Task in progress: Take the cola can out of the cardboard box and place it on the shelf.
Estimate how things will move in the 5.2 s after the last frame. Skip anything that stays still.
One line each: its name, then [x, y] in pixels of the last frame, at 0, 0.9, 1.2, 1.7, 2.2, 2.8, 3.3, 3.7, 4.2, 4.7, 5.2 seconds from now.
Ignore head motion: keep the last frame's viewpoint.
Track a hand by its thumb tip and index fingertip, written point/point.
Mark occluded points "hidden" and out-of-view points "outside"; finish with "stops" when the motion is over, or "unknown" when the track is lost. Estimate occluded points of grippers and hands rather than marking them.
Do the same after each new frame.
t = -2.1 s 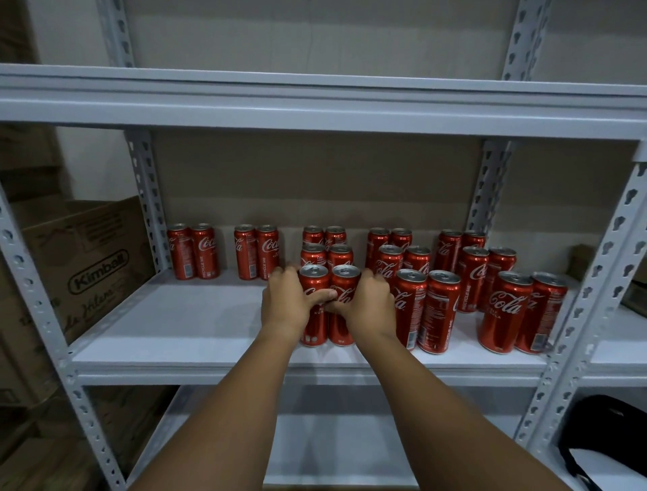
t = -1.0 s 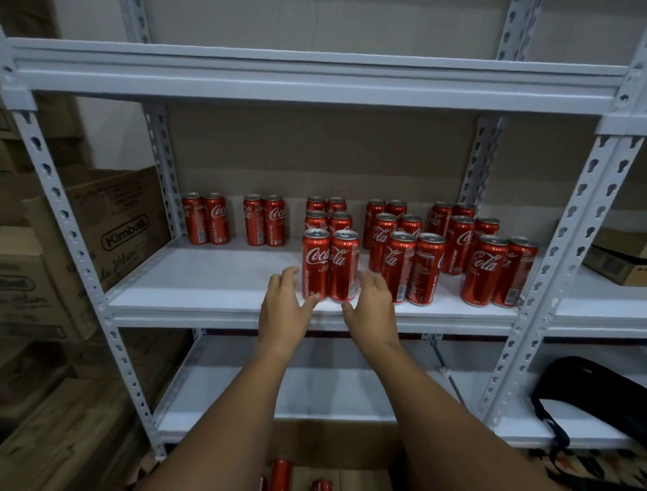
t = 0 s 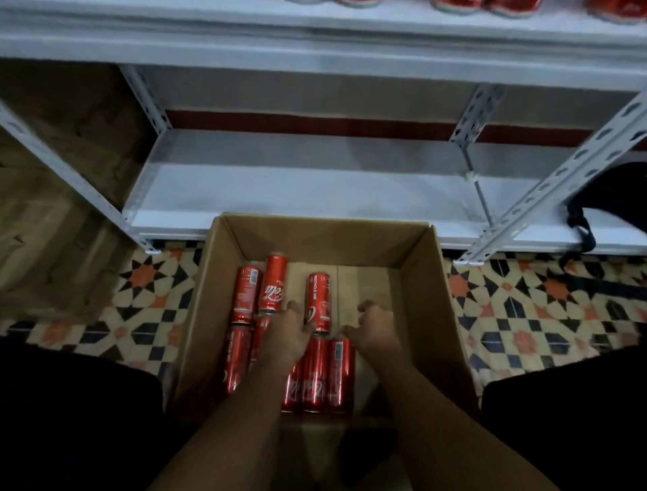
red cola can: [318, 302] [318, 302] [319, 301] [311, 313] [298, 286] [189, 112] outside outside outside outside outside
red cola can: [341, 376] [341, 371] [347, 353] [344, 327] [341, 286] [219, 91] outside outside outside outside outside
left hand: [314, 323]/[306, 313] [330, 318]/[309, 324] [327, 319]/[307, 319] [321, 320]/[310, 296] [307, 292]/[294, 269] [185, 54]/[146, 11] outside outside outside outside outside
right hand: [343, 330]/[356, 312] [329, 380]/[355, 352] [334, 357]/[359, 341] [333, 351]/[340, 325] [334, 292]/[355, 263] [186, 80]/[223, 43] outside outside outside outside outside

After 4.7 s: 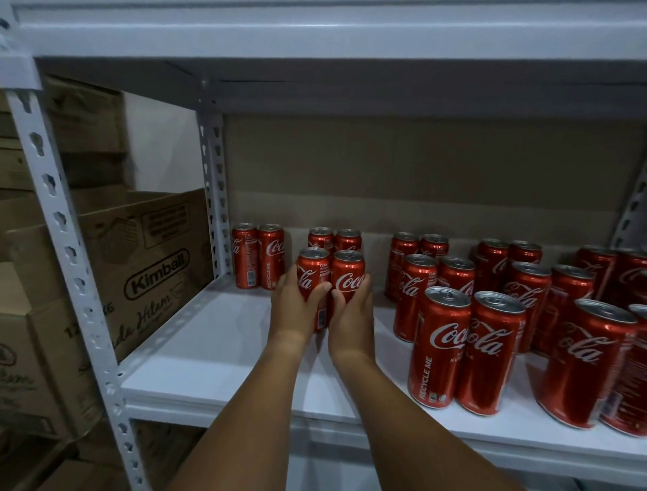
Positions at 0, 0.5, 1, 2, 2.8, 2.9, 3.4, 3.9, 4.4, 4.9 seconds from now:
left hand: [332, 279]/[310, 261] [328, 296]/[305, 271] [326, 294]/[305, 272] [329, 347]/[296, 319] outside outside outside outside outside outside
right hand: [337, 281]/[366, 268] [329, 300]/[370, 276] [328, 310]/[371, 275] [335, 360]/[379, 308] outside outside outside outside outside outside

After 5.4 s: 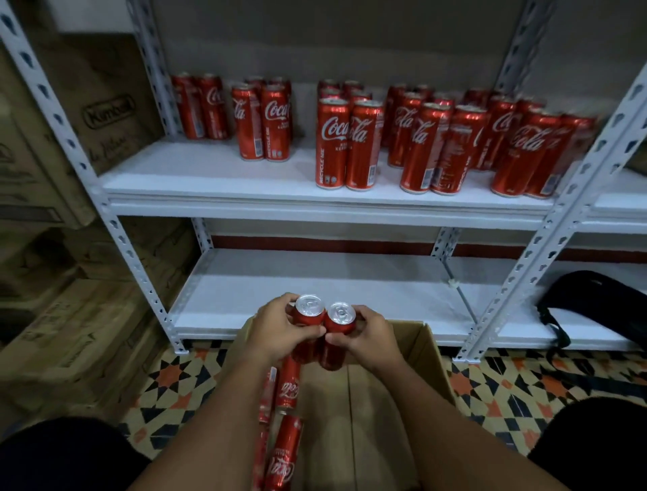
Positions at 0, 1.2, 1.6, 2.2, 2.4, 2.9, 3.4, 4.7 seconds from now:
red cola can: [307, 328] [164, 121] [153, 122] [170, 119] stops
red cola can: [337, 335] [199, 121] [186, 122] [197, 115] [198, 116] [197, 115] [198, 116] [200, 122]
left hand: [327, 333]/[308, 307] [192, 106]/[171, 95] [174, 103]/[159, 98] [191, 127]/[159, 101] [192, 128]/[156, 99] [194, 145]/[156, 108] [191, 143]/[153, 108] [252, 261]/[243, 235]
right hand: [328, 346]/[341, 317] [199, 117]/[213, 90] [179, 112]/[198, 89] [192, 141]/[222, 119] [197, 149]/[225, 126] [193, 150]/[224, 123] [195, 152]/[224, 124] [269, 264]/[270, 236]

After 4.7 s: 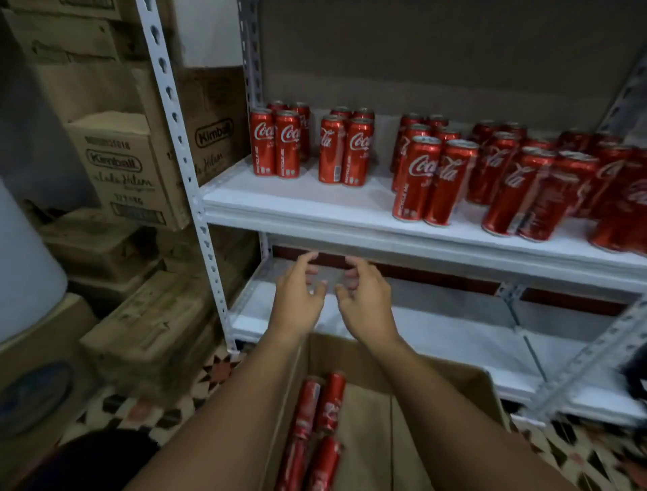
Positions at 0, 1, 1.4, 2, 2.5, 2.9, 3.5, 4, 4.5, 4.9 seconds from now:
red cola can: [292, 465] [305, 461] [311, 471] [326, 453] [340, 407] [348, 339] [349, 224] [327, 165] [327, 159] [330, 154]
red cola can: [323, 464] [328, 470] [333, 478] [348, 458] [368, 414] [381, 350] [392, 227] [365, 167] [359, 163] [360, 160]
left hand: [324, 281]/[319, 254] [312, 478]/[297, 466] [322, 489]/[294, 447] [331, 458]/[331, 447] [338, 441]/[347, 398] [362, 345]/[345, 304] [363, 211]/[340, 182] [339, 150]/[330, 131] [340, 152]/[335, 132] [343, 155]/[343, 129]
right hand: [341, 287]/[345, 259] [313, 477]/[333, 470] [318, 488]/[341, 472] [339, 446]/[331, 446] [360, 448]/[358, 398] [365, 349]/[380, 321] [378, 215]/[399, 186] [356, 163]/[376, 131] [356, 151]/[377, 132] [357, 152]/[377, 134]

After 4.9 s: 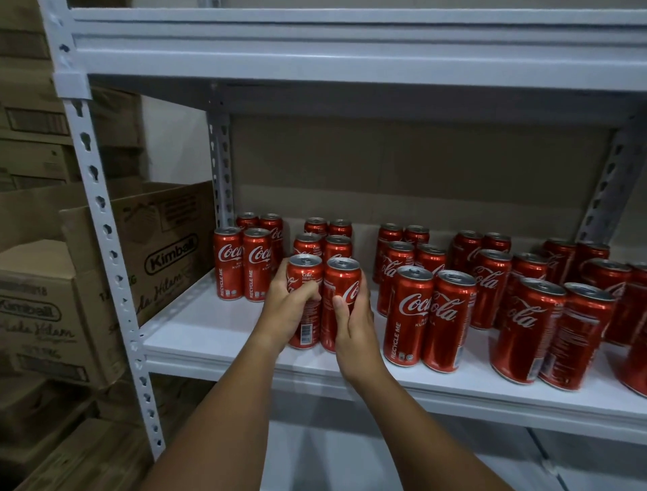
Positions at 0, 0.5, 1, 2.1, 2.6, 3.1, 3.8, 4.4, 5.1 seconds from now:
left hand: [320, 294]/[319, 262] [313, 293]/[315, 261] [307, 300]/[311, 269] [301, 470]/[291, 413] outside outside outside outside [314, 434]/[302, 397]
right hand: [336, 292]/[357, 265] [327, 296]/[354, 265] [319, 310]/[353, 271] [347, 462]/[373, 398] outside outside outside outside outside/[392, 404]

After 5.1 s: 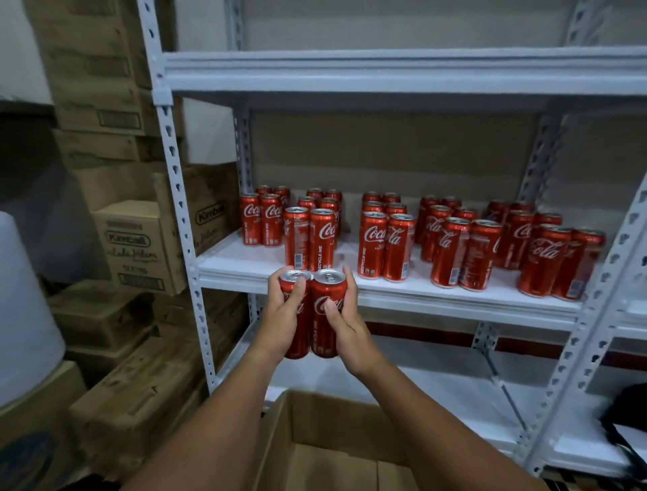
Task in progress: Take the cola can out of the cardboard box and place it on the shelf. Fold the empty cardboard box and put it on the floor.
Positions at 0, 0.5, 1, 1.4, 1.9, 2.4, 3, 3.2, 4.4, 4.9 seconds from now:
red cola can: [295, 314] [242, 280] [226, 248] [230, 241] stops
red cola can: [328, 313] [272, 278] [253, 252] [253, 244] stops
open plain cardboard box: [344, 447] [344, 447] [344, 447] [344, 447] [344, 447] [344, 447] [344, 447] [344, 447] hidden outside
left hand: [303, 277]/[298, 268] [234, 223]/[245, 233] [215, 208]/[231, 217] [217, 204]/[234, 214] [219, 202]/[239, 205] [220, 199]/[238, 211] [224, 239]/[214, 235] [253, 281]/[247, 268] unknown
right hand: [320, 297]/[342, 262] [247, 272]/[276, 230] [234, 243]/[255, 212] [235, 233]/[262, 203] [242, 227]/[265, 208] [243, 229]/[266, 211] [251, 278]/[276, 240] [286, 311]/[304, 272] unknown

